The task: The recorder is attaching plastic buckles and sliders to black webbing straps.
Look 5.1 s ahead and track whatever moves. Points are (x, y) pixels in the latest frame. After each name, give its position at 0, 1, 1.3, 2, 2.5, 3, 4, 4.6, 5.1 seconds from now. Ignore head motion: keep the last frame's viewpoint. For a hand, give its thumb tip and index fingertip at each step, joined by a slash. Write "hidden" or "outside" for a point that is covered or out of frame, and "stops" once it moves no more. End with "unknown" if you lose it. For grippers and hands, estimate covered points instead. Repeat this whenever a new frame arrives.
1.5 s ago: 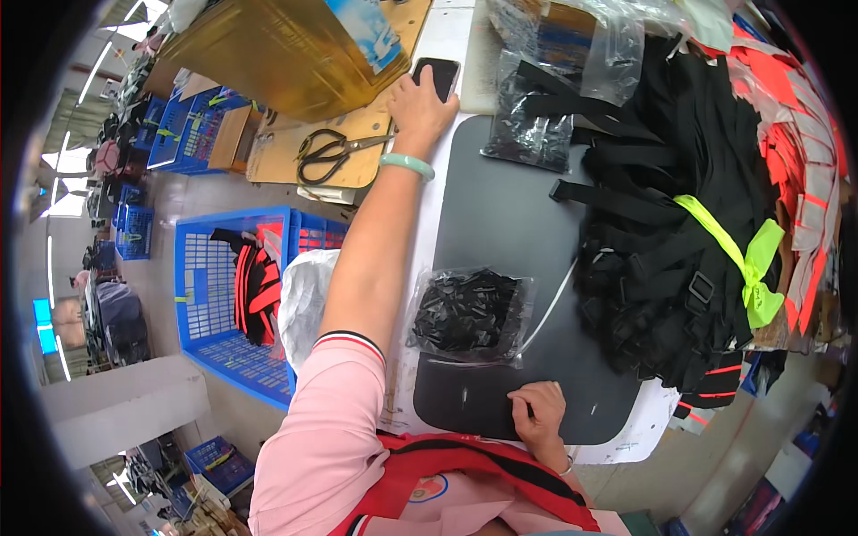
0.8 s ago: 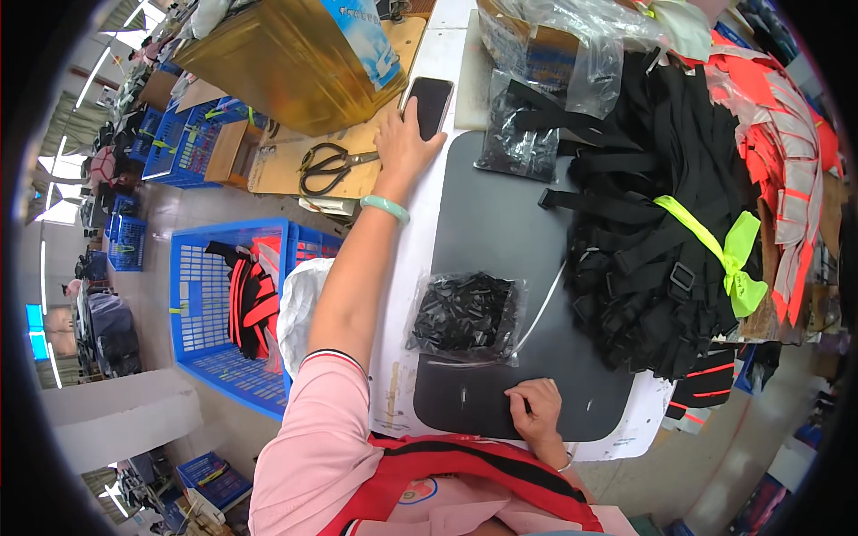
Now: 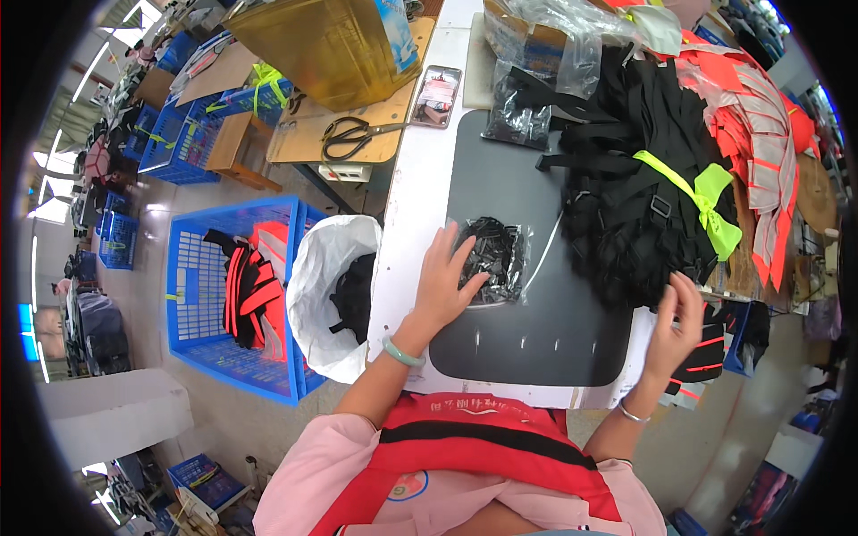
black webbing strap: hidden (600, 311) (562, 370) (489, 377) (487, 355) (491, 403) (484, 403) (488, 401) (491, 398)
small black plastic buckle: hidden hidden hidden hidden hidden (495, 324) (505, 348) (511, 365) (513, 371)
left hand: (483, 276)/(472, 239) (509, 379)/(520, 374) (420, 360)/(422, 352) (457, 275)/(450, 267) (480, 243)/(476, 231) (500, 331)/(502, 330) (497, 349)/(503, 341) (502, 369)/(506, 354) (510, 377)/(515, 367)
right hand: (664, 293)/(677, 275) (559, 346)/(540, 346) (723, 362)/(718, 349) (570, 340)/(571, 338) (544, 344)/(548, 340) (508, 341)/(509, 324) (513, 355)/(523, 360) (519, 365)/(521, 368) (522, 361)/(530, 369)

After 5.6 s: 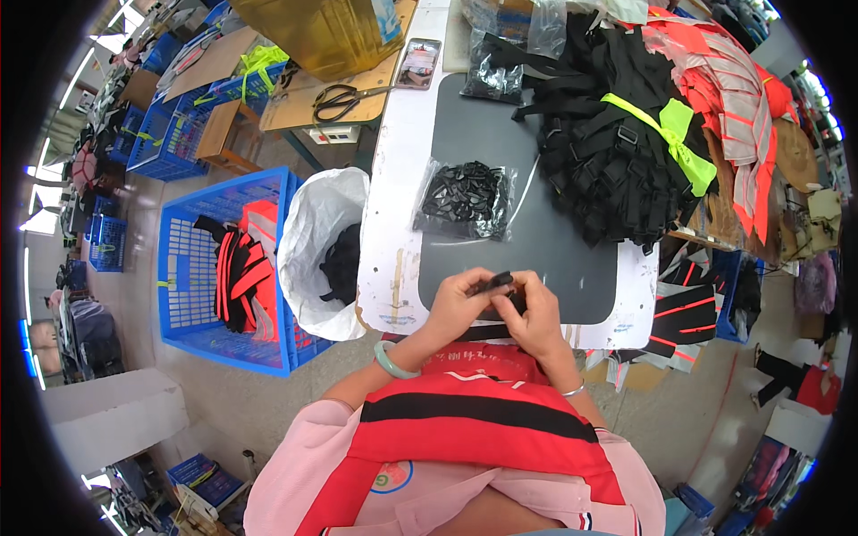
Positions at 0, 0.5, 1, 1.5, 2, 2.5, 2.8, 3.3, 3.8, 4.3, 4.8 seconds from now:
black webbing strap: (485, 332) (492, 339) (508, 336) (552, 283) (487, 303) (480, 317) (493, 307) (486, 274) (317, 259) hidden hidden
black webbing strap: hidden hidden hidden hidden hidden hidden hidden hidden hidden (554, 238) (565, 286)
left hand: (503, 290)/(502, 285) (477, 250)/(509, 249) (512, 297)/(518, 266) (463, 294)/(461, 275) (490, 316)/(496, 294) (489, 331)/(496, 305) (497, 308)/(489, 285) (427, 246)/(440, 245) (258, 222)/(265, 216) (505, 304)/(513, 305) (403, 291)/(401, 286)
right hand: (499, 295)/(511, 287) (505, 280)/(504, 284) (537, 279)/(521, 261) (659, 282)/(654, 271) (514, 303)/(519, 306) (501, 312)/(503, 322) (514, 282)/(508, 286) (502, 298)/(517, 272) (625, 217)/(642, 203) (499, 323)/(490, 303) (735, 275)/(724, 273)

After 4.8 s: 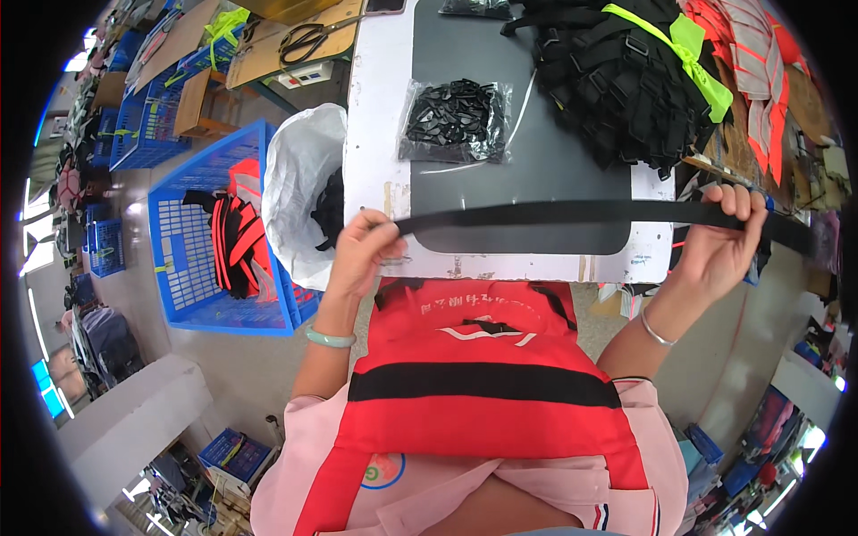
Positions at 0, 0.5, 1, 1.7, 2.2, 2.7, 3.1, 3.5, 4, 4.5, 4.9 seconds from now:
black webbing strap: (576, 212) (489, 229) (495, 266) (483, 279) (485, 274) (481, 280) (476, 282) (482, 283) stops
small black plastic buckle: hidden hidden (488, 145) (491, 192) (496, 193) (496, 209) (495, 217) (504, 226) (507, 224) (513, 229) (512, 229)
left hand: (391, 230)/(388, 225) (459, 131)/(449, 121) (480, 143)/(482, 148) (483, 184)/(484, 186) (491, 202)/(493, 193) (489, 216)/(492, 213) (486, 218)/(487, 214) (498, 231)/(498, 227) (502, 230)/(503, 227) stops
right hand: (766, 210)/(755, 206) (561, 193)/(550, 204) (535, 178)/(535, 177) (503, 203)/(505, 195) (506, 201)/(507, 197) (506, 219)/(508, 216) (508, 221)/(507, 218) (516, 228)/(517, 227) (511, 232)/(519, 229) (524, 237)/(532, 235) (522, 238)/(528, 234)

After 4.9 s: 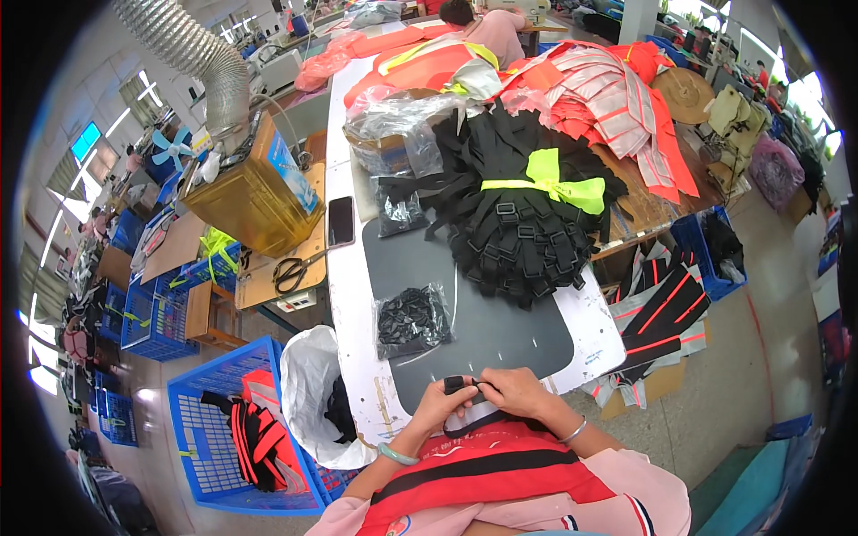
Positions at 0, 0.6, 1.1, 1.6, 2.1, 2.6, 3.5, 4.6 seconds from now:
black webbing strap: (471, 426) (475, 427) (469, 409) (471, 409) (487, 362) (466, 383) (428, 384) hidden
left hand: (473, 387)/(475, 383) (475, 384)/(472, 386) (408, 338)/(451, 342) (461, 377)/(461, 352) (457, 392)/(451, 369) (469, 393)/(457, 370) (369, 377)/(379, 378) (485, 342)/(474, 325)
right hand: (483, 386)/(488, 382) (479, 374)/(481, 371) (462, 367)/(460, 373) (472, 361)/(461, 362) (600, 294)/(595, 287) (479, 372)/(489, 373) (464, 391)/(464, 372) (475, 385)/(469, 381)

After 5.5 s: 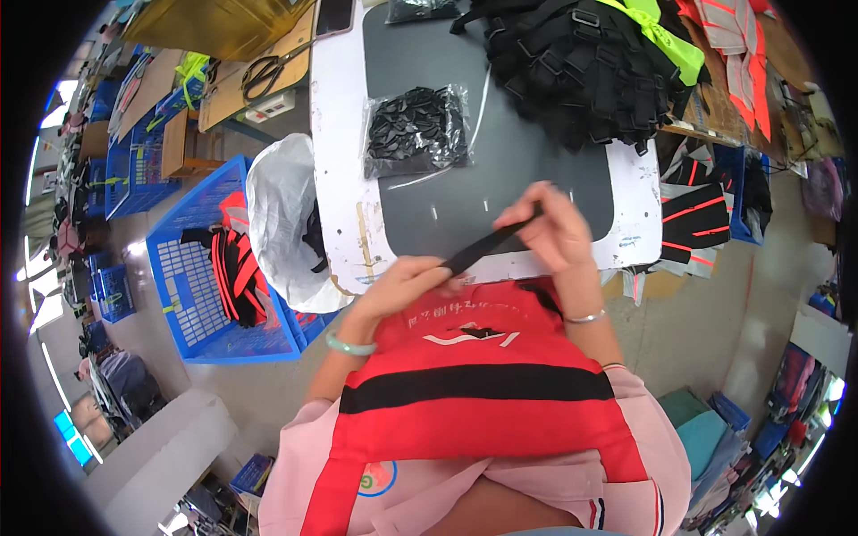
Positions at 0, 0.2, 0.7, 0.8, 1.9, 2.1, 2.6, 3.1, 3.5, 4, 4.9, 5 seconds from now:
black webbing strap: (485, 244) (528, 229) (463, 247) (458, 248) (452, 270) (458, 275) (462, 274) (467, 272) (482, 278) (489, 281) (502, 228) (524, 215)
small black plastic buckle: hidden hidden hidden hidden (461, 188) (462, 193) (473, 206) (471, 220) hidden hidden hidden hidden
left hand: (448, 268)/(461, 273) (358, 264)/(357, 261) (410, 135)/(398, 129) (411, 143)/(399, 132) (454, 193)/(456, 179) (455, 201)/(459, 186) (473, 213)/(474, 203) (466, 206)/(466, 212) (475, 214)/(479, 189) (495, 259)/(485, 203) (485, 255)/(482, 220) (471, 254)/(467, 218)
right hand: (561, 187)/(535, 189) (713, 182)/(701, 174) (540, 193)/(534, 206) (523, 196)/(524, 206) (474, 209)/(486, 207) (480, 210)/(490, 209) (485, 214)/(491, 214) (486, 218)/(492, 206) (476, 218)/(471, 225) (486, 232)/(483, 235) (586, 203)/(569, 198) (674, 188)/(667, 176)

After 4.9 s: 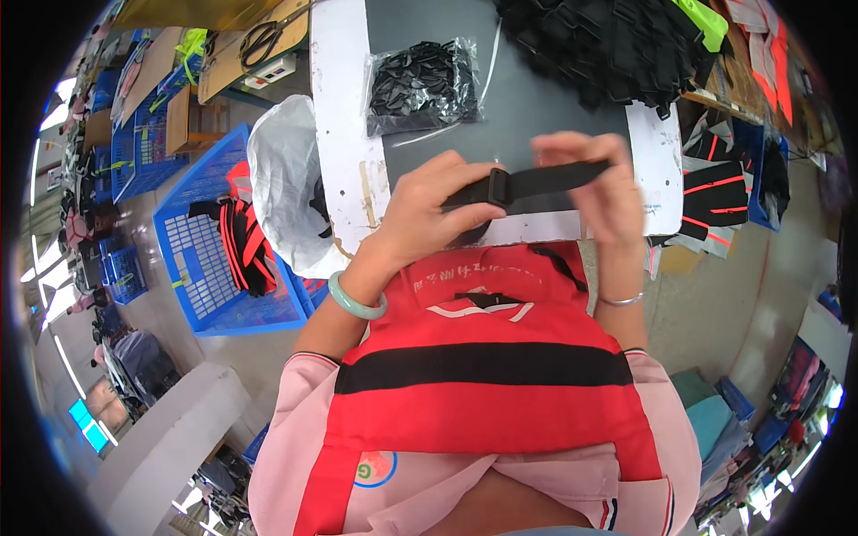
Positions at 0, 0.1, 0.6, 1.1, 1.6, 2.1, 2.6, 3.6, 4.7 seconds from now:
black webbing strap: (516, 185) (540, 173) (493, 202) (483, 206) (306, 210) hidden hidden hidden hidden
black webbing strap: hidden hidden hidden hidden hidden (601, 62) (539, 111) (469, 205) (476, 241)
left hand: (497, 215)/(494, 177) (482, 213)/(479, 174) (491, 218)/(492, 182) (481, 211)/(470, 212) (158, 255)/(166, 250) (329, 173)/(325, 164) (483, 216)/(493, 225) (423, 101)/(410, 95) (444, 148)/(459, 142)
right hand: (610, 162)/(590, 155) (703, 157)/(695, 143) (513, 191)/(532, 193) (469, 208)/(485, 184) (560, 117)/(576, 101) (571, 117)/(585, 97) (503, 171)/(488, 162) (544, 145)/(545, 158) (485, 163)/(489, 156)

